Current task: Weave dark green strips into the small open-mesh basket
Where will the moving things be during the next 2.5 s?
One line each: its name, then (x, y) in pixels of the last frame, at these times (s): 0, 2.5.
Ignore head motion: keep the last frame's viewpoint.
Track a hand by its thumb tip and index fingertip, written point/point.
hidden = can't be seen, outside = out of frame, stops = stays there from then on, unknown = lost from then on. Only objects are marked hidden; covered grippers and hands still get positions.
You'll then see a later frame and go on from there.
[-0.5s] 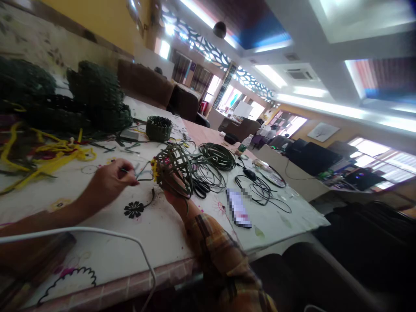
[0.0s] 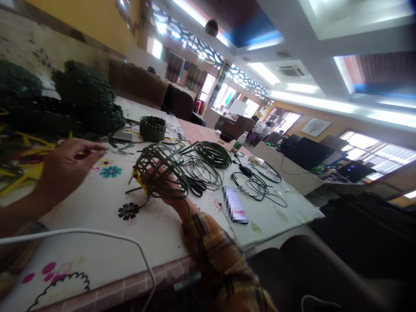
dark green open-mesh basket with loose strips: (159, 172) (104, 161)
left hand: (102, 152)/(102, 149) (103, 163)/(115, 152)
right hand: (151, 174)/(150, 174) (143, 174)/(144, 170)

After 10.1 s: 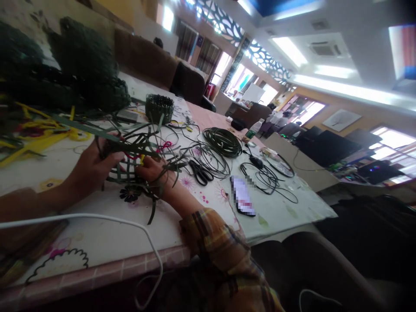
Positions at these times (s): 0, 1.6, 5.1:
right hand: (139, 175)/(140, 174) (144, 165)/(142, 169) (139, 169)/(139, 172)

